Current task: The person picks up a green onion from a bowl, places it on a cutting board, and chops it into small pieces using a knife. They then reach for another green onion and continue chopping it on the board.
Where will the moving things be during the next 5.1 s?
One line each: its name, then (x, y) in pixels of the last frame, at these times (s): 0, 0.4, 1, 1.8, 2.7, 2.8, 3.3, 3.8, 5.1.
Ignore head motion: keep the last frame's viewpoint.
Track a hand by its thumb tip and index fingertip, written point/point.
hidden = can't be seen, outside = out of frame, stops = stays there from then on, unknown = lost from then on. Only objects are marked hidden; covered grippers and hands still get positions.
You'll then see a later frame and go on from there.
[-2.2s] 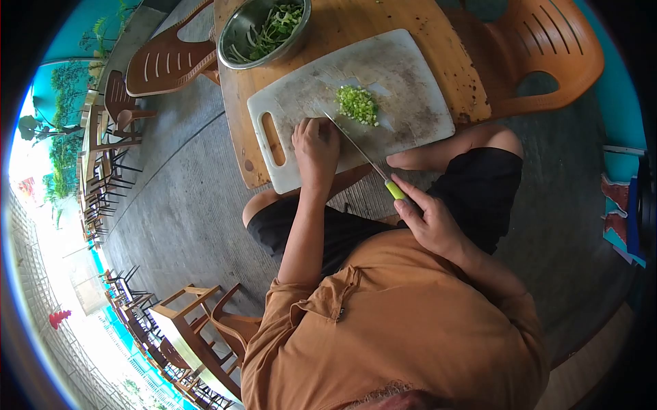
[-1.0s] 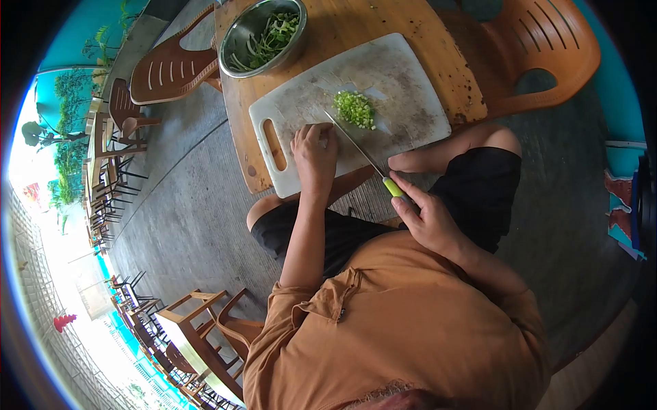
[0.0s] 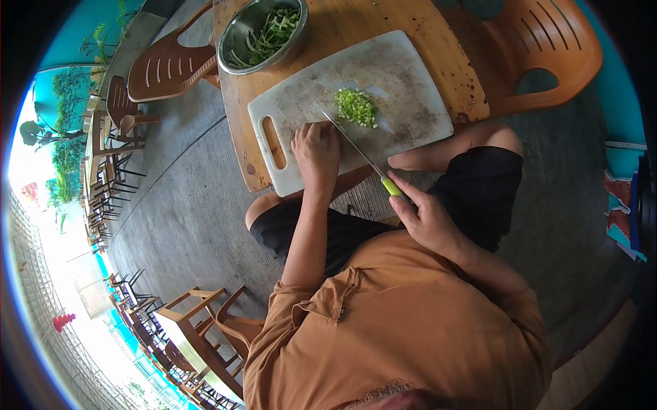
knife with green and gray handle: (369, 161) (366, 158) (373, 164) (364, 159) (376, 148) (378, 146) (384, 148) (386, 153) (372, 165)
left hand: (331, 127)/(328, 125) (331, 127)/(328, 125) (332, 125)/(329, 124) (332, 127)/(328, 125) (328, 122)/(326, 116) (327, 121)/(325, 113) (339, 121)/(349, 111) (345, 110)/(351, 105) (315, 129)/(309, 131)
right hand: (391, 201)/(389, 179) (389, 196)/(387, 167) (399, 201)/(394, 175) (389, 196)/(387, 170) (398, 194)/(398, 161) (401, 191)/(401, 158) (406, 195)/(404, 162) (406, 199)/(406, 166) (401, 201)/(392, 176)

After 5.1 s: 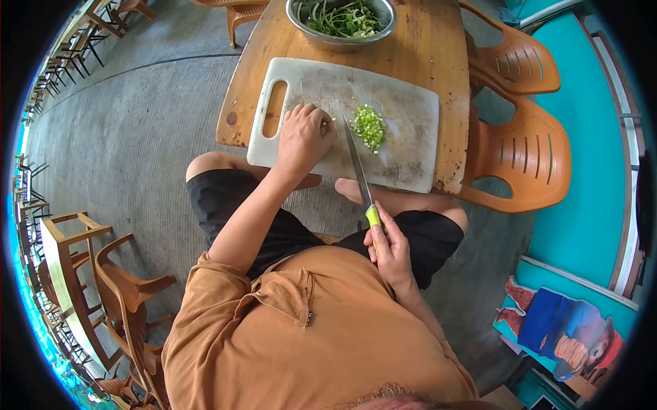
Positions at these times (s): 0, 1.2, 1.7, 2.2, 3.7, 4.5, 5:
knife with green and gray handle: (362, 183) (371, 172) (387, 171) (375, 164) (368, 178) stops
left hand: (330, 123)/(324, 121) (330, 126)/(325, 123) (330, 126)/(326, 124) (330, 127)/(325, 125) (344, 136)/(345, 129) stops
right hand: (373, 226)/(374, 201) (387, 212)/(383, 189) (400, 209)/(397, 186) (390, 202)/(385, 180) (379, 222)/(383, 199) stops

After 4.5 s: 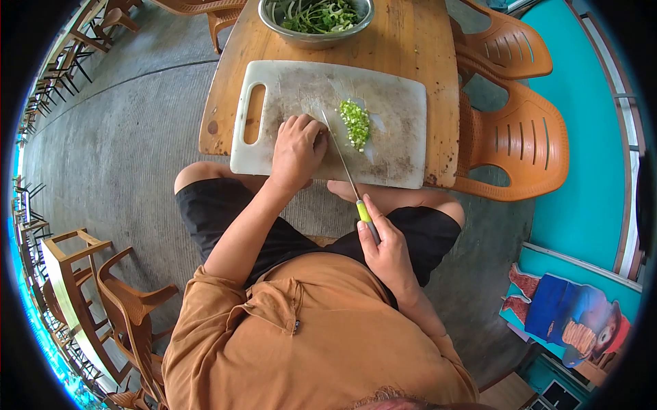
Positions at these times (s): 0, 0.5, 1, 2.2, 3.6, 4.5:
right hand: (360, 224)/(366, 194) (363, 224)/(367, 198) (355, 220)/(361, 193) (361, 225)/(364, 198) (365, 223)/(370, 196) (349, 215)/(356, 187)

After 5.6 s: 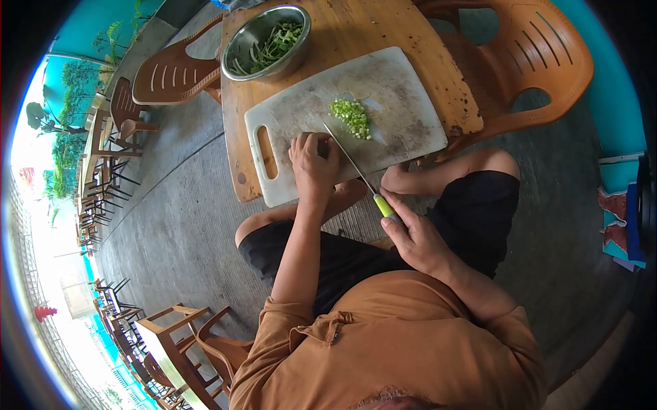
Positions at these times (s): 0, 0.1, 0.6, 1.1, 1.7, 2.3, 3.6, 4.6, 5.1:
knife with green and gray handle: (364, 179) (362, 180) (360, 179) (353, 170) (353, 170) (361, 164) (375, 151) (367, 164) (362, 170)
right hand: (384, 218)/(383, 188) (383, 219)/(381, 189) (381, 219)/(380, 189) (370, 211)/(371, 182) (369, 211)/(369, 180) (376, 204)/(377, 175) (398, 183)/(383, 163) (388, 205)/(382, 180) (384, 211)/(379, 181)

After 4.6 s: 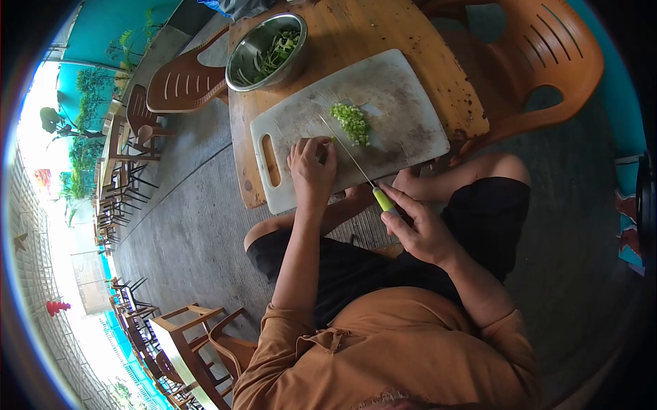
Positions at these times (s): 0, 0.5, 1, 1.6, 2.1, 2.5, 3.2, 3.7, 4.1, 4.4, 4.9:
right hand: (383, 215)/(379, 188) (378, 221)/(376, 189) (374, 220)/(373, 187) (374, 218)/(371, 187) (370, 213)/(367, 185) (369, 210)/(368, 181) (375, 219)/(371, 191) (374, 213)/(371, 190) (372, 213)/(371, 189) (371, 211)/(370, 183) (374, 217)/(370, 187)

